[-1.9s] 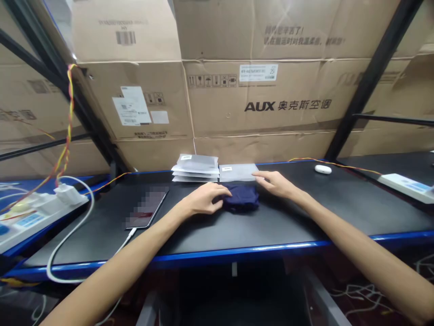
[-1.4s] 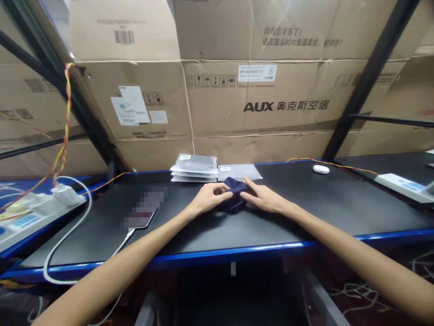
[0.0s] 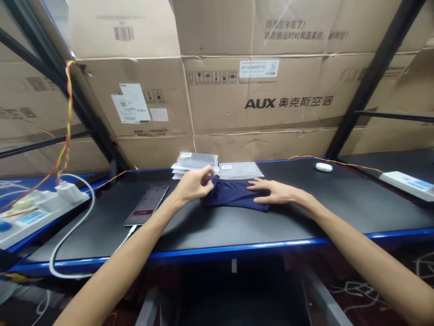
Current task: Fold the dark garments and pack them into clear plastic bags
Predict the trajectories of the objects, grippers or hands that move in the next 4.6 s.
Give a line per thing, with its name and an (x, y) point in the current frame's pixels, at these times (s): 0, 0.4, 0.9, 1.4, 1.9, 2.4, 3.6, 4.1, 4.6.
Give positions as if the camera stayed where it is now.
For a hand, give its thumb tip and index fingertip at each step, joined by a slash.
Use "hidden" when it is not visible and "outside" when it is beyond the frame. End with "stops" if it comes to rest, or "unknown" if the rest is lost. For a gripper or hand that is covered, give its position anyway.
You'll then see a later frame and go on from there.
navy blue garment: (235, 194) (230, 195) (230, 197) (233, 204) (235, 211) (235, 213) (235, 217) stops
left hand: (210, 184)/(213, 182) (185, 197)/(187, 199) (200, 199)/(198, 197) (193, 222)/(196, 219) (214, 198)/(213, 197) (216, 186)/(218, 187) (226, 210)/(229, 188) (225, 211)/(231, 191) (189, 171)/(194, 160)
right hand: (255, 202)/(246, 189) (262, 203)/(251, 189) (261, 197)/(262, 197) (279, 221)/(277, 219) (268, 198)/(263, 194) (264, 187)/(264, 190) (246, 204)/(240, 185) (247, 210)/(238, 190) unknown

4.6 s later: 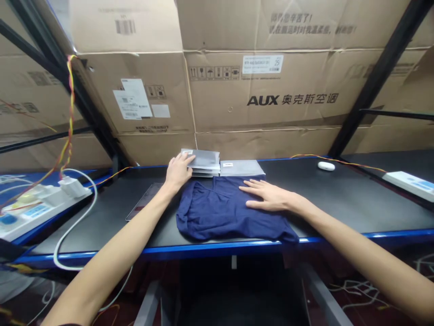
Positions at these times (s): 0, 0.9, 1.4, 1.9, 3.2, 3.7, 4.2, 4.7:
black garment: hidden hidden hidden hidden hidden hidden (234, 192) (236, 209)
clear plastic bag with white label: (201, 157) (237, 182) (235, 183) (233, 183) (233, 180) (235, 180) (235, 181) (238, 178)
left hand: (190, 167)/(195, 157) (215, 196)/(232, 187) (210, 191)/(218, 190) (214, 191)/(214, 192) (202, 183)/(208, 186) (227, 193)/(238, 187) (228, 191)/(235, 188) (217, 211)/(232, 210)

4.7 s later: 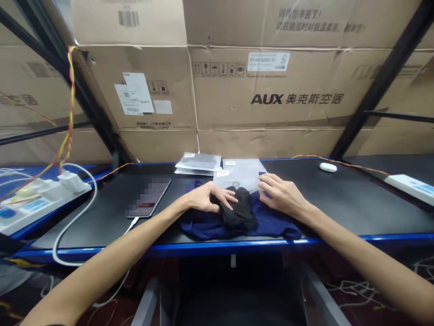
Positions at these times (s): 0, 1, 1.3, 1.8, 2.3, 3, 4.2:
black garment: (238, 208) (239, 207) (235, 175) (242, 197) (248, 195) (258, 199) (243, 198)
clear plastic bag with white label: (241, 177) (241, 166) stops
left hand: (218, 210)/(234, 210) (225, 206)/(233, 203) (230, 178)/(232, 173) (223, 208)/(247, 190) (238, 193)/(243, 187) (262, 188)/(253, 194) (236, 211)/(234, 201)
right hand: (262, 190)/(257, 188) (261, 169)/(252, 167) (259, 187)/(251, 181) (266, 201)/(255, 191) (267, 201)/(256, 191) (269, 193)/(259, 192) (267, 202)/(257, 194)

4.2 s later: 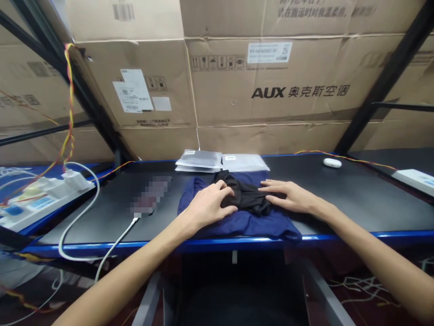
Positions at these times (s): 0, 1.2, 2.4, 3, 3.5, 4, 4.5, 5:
black garment: (243, 195) (232, 193) (231, 205) (237, 201) (236, 204) stops
clear plastic bag with white label: (200, 158) (200, 158) (200, 158) (200, 158) (200, 158) (200, 158) (204, 158) (209, 148)
left hand: (236, 207)/(234, 197) (199, 189)/(202, 186) (217, 178)/(223, 177) (221, 173)/(220, 168) (228, 207)/(232, 185) unknown
right hand: (267, 198)/(257, 190) (269, 199)/(264, 197) (270, 190)/(265, 187) (262, 171)/(262, 169) (248, 200)/(239, 183) (249, 207)/(239, 188) (251, 197)/(242, 185) (252, 198)/(244, 189)

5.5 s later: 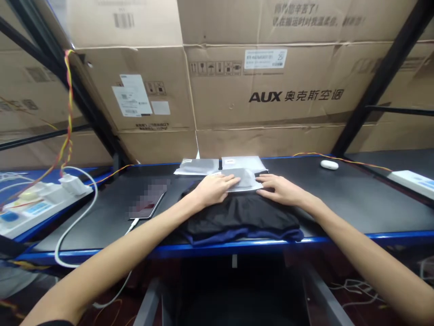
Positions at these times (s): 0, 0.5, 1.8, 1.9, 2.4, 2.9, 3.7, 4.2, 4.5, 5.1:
black garment: hidden hidden hidden hidden hidden (237, 186) (233, 199) (231, 203) (233, 203) (235, 198)
clear plastic bag with white label: (239, 179) (234, 182) (233, 178) (230, 178) (229, 178) (232, 176) (232, 176) (231, 175) (237, 164) (241, 163)
left hand: (224, 191)/(238, 181) (203, 192)/(215, 187) (204, 188)/(207, 194) (203, 187)/(206, 192) (196, 181)/(205, 182) (228, 192)/(238, 185) (213, 200)/(234, 199) (207, 209)/(232, 209) (207, 208)/(231, 209) (216, 196)/(235, 188)
right hand: (258, 192)/(257, 193) (264, 187)/(260, 192) (222, 194)/(223, 195) (230, 194)/(230, 195) (261, 191)/(259, 194) (256, 192)/(255, 194) (261, 187)/(265, 192) (254, 185)/(240, 183) (260, 170)/(248, 169) (264, 175)/(255, 172)

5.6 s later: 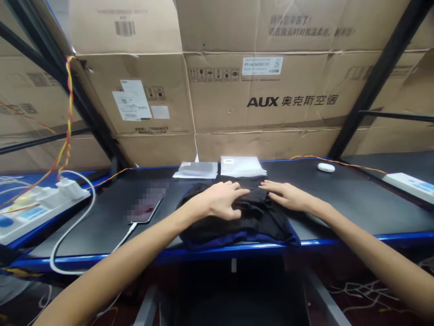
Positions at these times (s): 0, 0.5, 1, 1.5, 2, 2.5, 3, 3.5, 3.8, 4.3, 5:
black garment: (245, 199) (249, 196) (263, 195) (253, 190) (239, 195) (244, 198) (228, 194) (229, 197) (229, 198) (232, 206) (235, 202)
left hand: (237, 211)/(250, 193) (235, 196)/(244, 194) (272, 205)/(259, 194) (250, 185)/(245, 190) (212, 194)/(209, 193) (241, 207)/(238, 197) (192, 183)/(195, 178) (195, 188)/(197, 186) (197, 192)/(200, 190) (184, 224)/(191, 230) (217, 183)/(219, 183)
right hand: (269, 194)/(258, 188) (271, 197)/(259, 190) (275, 186)/(267, 185) (268, 200)/(261, 190) (270, 200)/(262, 190) (269, 199)/(262, 190) (270, 199)/(262, 190) (271, 197)/(262, 186) (277, 197)/(266, 189) (289, 221)/(278, 224) (268, 187)/(266, 187)

